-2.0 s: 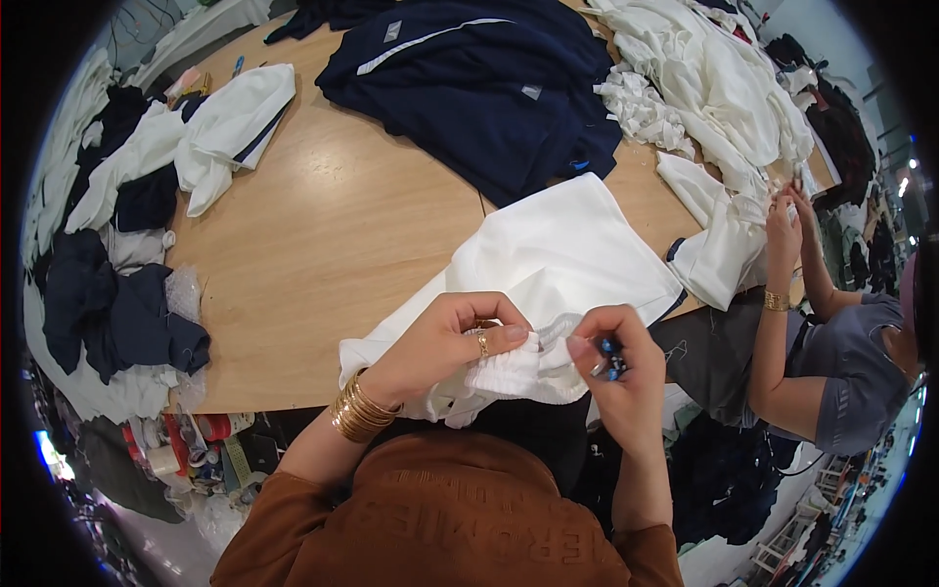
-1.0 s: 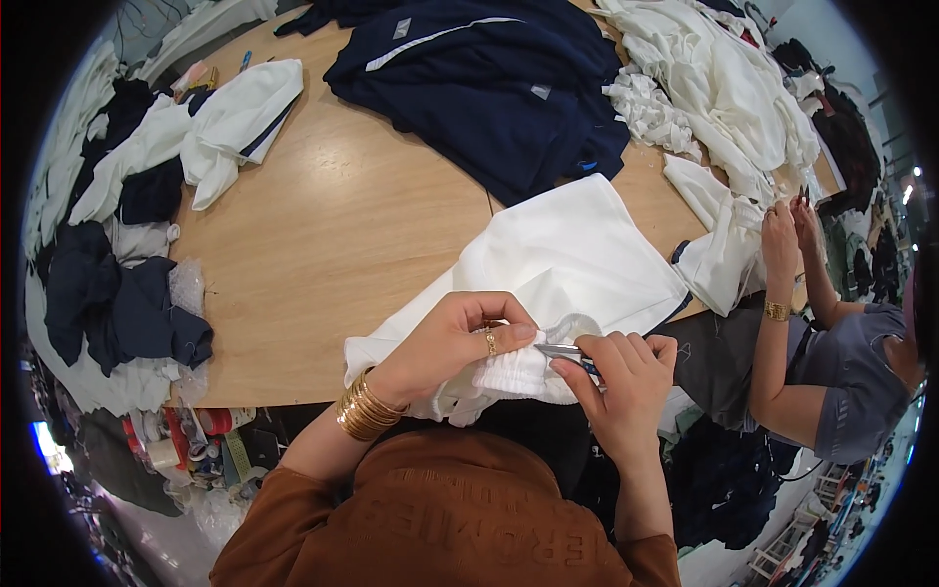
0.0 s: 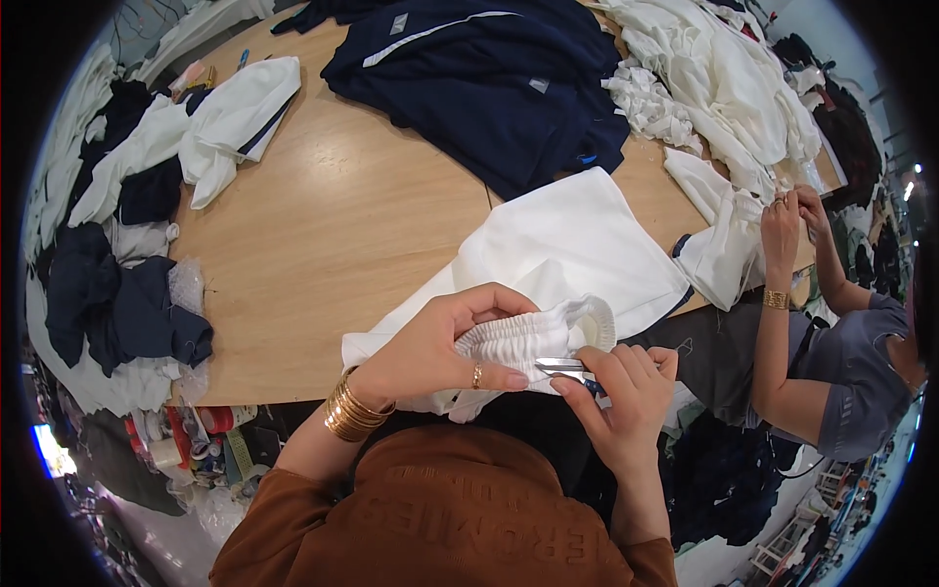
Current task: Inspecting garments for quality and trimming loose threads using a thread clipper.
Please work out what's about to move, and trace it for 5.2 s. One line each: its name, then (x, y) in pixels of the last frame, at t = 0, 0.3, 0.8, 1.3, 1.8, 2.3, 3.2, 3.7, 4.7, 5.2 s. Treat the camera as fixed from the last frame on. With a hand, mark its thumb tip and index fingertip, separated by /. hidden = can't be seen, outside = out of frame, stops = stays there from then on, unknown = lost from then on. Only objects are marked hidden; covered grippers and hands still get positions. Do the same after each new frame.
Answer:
blue thread clipper: (574, 368) (583, 375) (582, 373) (582, 371) (583, 377) (578, 378) (601, 359) (606, 356) (611, 367) (621, 320)
left hand: (528, 376)/(536, 323) (527, 381)/(539, 300) (523, 384)/(537, 281) (528, 380)/(538, 282) (526, 383)/(537, 284) (524, 380)/(533, 286) (515, 364)/(525, 291) (524, 378)/(534, 317) (516, 384)/(522, 353) (519, 375)/(527, 349)
right hand: (553, 381)/(582, 361) (560, 386)/(592, 363) (566, 385)/(595, 368) (569, 381)/(596, 360) (568, 386)/(599, 368) (560, 386)/(592, 369) (578, 366)/(601, 354) (582, 370)/(606, 345) (571, 356)/(563, 332) (567, 325)/(574, 295)

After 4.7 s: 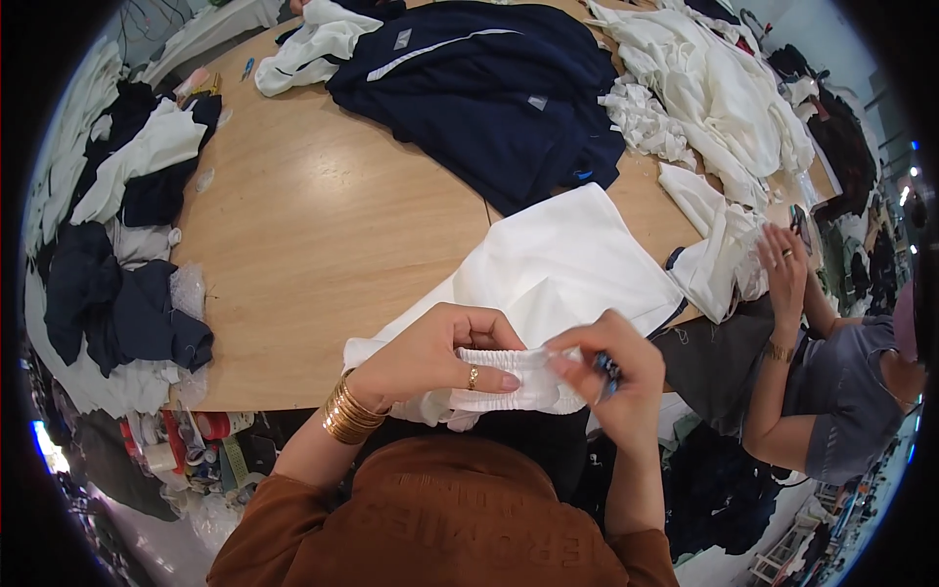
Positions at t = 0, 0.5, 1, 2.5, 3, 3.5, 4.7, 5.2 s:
white shorts with navy trim: (537, 293) (535, 285) (521, 299) (382, 243) (414, 245) (416, 253) (403, 264) (401, 268)
blue thread clipper: (606, 373) (615, 329) (584, 352) hidden (558, 320) (556, 340) (489, 335) (495, 296)
left hand: (515, 389)/(520, 360) (517, 380)/(525, 356) (505, 366)/(517, 350) (279, 164)/(285, 137) (322, 331)/(319, 285) (333, 346)/(317, 298) (420, 321)/(418, 298) (426, 330)/(425, 309)
right hand: (567, 362)/(559, 338) (563, 334)/(570, 305) (542, 377)/(542, 349) unknown

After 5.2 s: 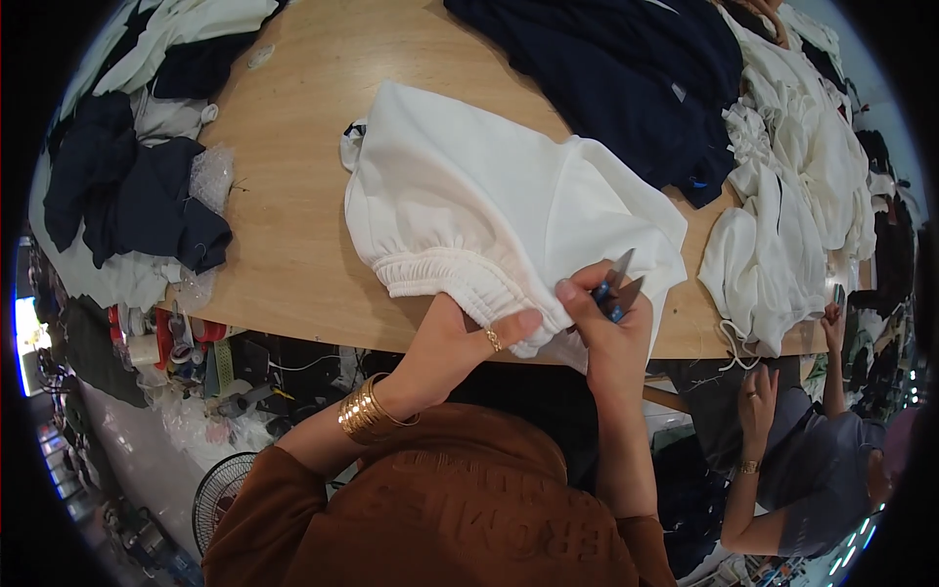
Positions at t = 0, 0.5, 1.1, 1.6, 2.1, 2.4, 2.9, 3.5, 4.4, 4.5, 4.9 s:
white shorts with navy trim: (514, 223) (521, 231) (536, 250) (546, 261) stops
blue thread clipper: (613, 293) (589, 284) (624, 340) (619, 364) (620, 361) (620, 360) (620, 359) (628, 357) (633, 354) (682, 348) (624, 365)
left hand: (531, 310)/(525, 280) (544, 335)/(538, 284) (548, 333)/(550, 300) (554, 342)/(553, 302) (555, 344)/(554, 302) (554, 345)/(553, 303) (552, 339)/(556, 311) (554, 336)/(555, 309) stops
right hand: (557, 288)/(564, 296) (538, 290)/(566, 280) (585, 332)/(617, 303) (590, 364)/(629, 335) (593, 363)/(632, 336) (596, 364)/(634, 340) (603, 358)/(635, 335) (602, 353)/(638, 336) (597, 332)/(603, 325) (633, 333)/(637, 324) (588, 372)/(617, 349)

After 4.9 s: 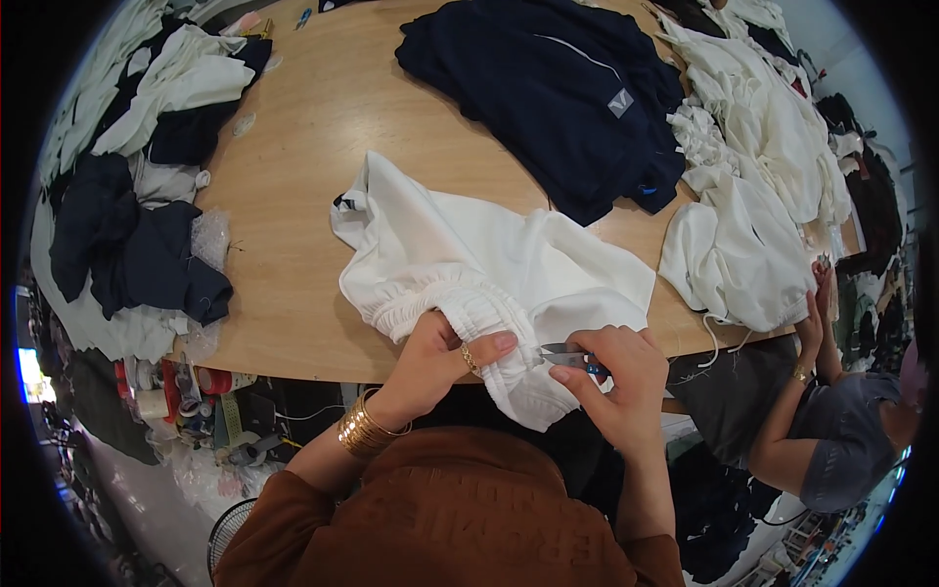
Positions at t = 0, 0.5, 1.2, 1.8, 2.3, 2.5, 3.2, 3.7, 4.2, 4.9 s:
white shorts with navy trim: (494, 279) (495, 280) (496, 281) (489, 280) (488, 275) (494, 272) (520, 302) (543, 297) (545, 322) (591, 306)
blue thread clipper: (582, 361) (575, 358) (567, 357) (585, 334) (606, 341) (545, 378) (645, 330) (762, 304) (632, 267) (790, 298)
left hand: (506, 337)/(511, 317) (509, 341)/(514, 323) (511, 343)/(516, 331) (494, 311)/(511, 310) (495, 328)/(508, 319) (500, 328)/(514, 322) (477, 311)/(487, 279) (362, 268)/(393, 239) (468, 268)/(517, 241) (416, 266)/(452, 243)
right hand: (550, 372)/(574, 348) (548, 367)/(574, 346) (545, 373)/(568, 348) (539, 339)/(550, 346) (556, 324)/(568, 311) (521, 362)/(539, 303) (597, 334)/(598, 311) (735, 287)/(725, 273) (575, 309)/(574, 286) (765, 291)/(757, 296)

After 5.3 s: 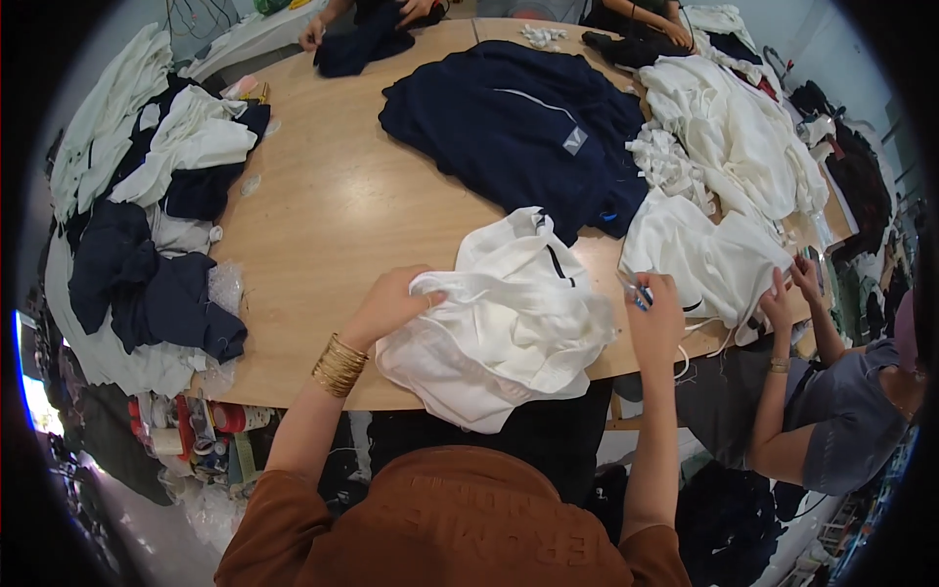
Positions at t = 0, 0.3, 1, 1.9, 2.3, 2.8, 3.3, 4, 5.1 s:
white shorts with navy trim: (502, 323) (493, 322) (504, 316) (529, 332) (520, 334) (517, 325) (502, 319) (485, 328) (480, 321)
blue thread clipper: (640, 295) (602, 346) (525, 347) (456, 307) (469, 313) (499, 342) (503, 345) (544, 337) (594, 234)
left hand: (440, 305)/(436, 287) (420, 304)/(412, 271) (480, 306)/(479, 301) (458, 313)/(461, 300) (439, 305)/(435, 296) (446, 326)/(445, 318) (460, 335)/(458, 330) (364, 303)/(359, 300) (378, 316)/(411, 273)
right hand: (634, 292)/(640, 283) (587, 344)/(586, 325) (502, 341)/(499, 318) (465, 317)/(472, 306) (474, 328)/(487, 310) (486, 345)/(502, 338) (489, 346)/(506, 340) (512, 336)/(534, 322) (553, 255)/(569, 253)

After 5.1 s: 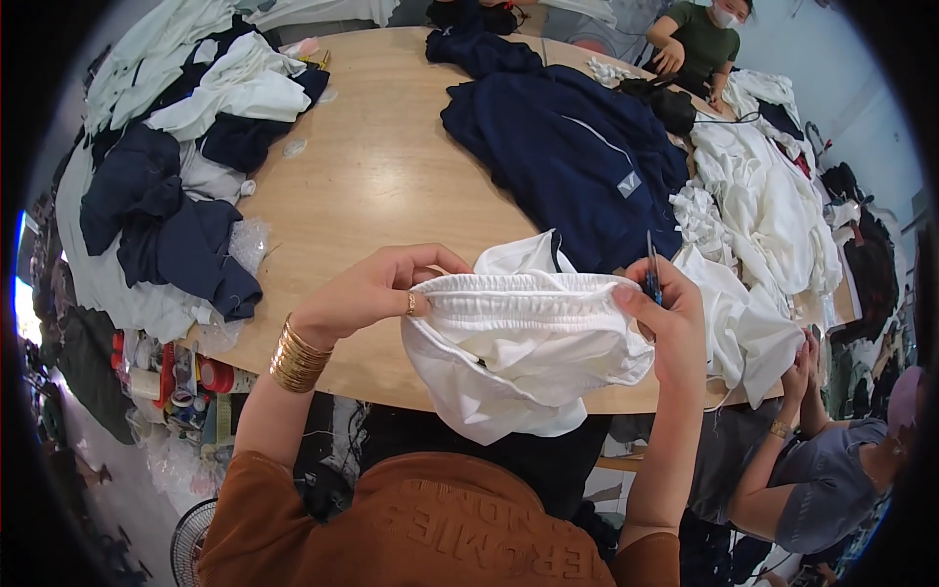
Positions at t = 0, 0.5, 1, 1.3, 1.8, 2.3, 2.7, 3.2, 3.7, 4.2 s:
white shorts with navy trim: (525, 338) (541, 336) (488, 329) (489, 332) (497, 323) (491, 337) (499, 321) (505, 315) (496, 327) (508, 318)
blue thread clipper: (651, 279) (700, 275) (622, 320) (630, 339) stops
left hand: (430, 312)/(469, 276) (434, 338)/(466, 311) (408, 289)/(417, 274) (427, 311)/(435, 294) (483, 367)/(491, 359) (464, 467)/(471, 464) (551, 352)/(555, 351) (562, 297)/(565, 305) (567, 316)/(570, 317) (542, 313)/(558, 312)
right hand: (614, 290)/(626, 291) (669, 273)/(676, 275) (601, 310)/(607, 308) (616, 343)/(635, 326) (519, 365)/(496, 375) (595, 338)/(578, 355) (576, 341)/(562, 355) (531, 377)/(514, 386) (554, 351)/(548, 351) (573, 396)/(557, 401)

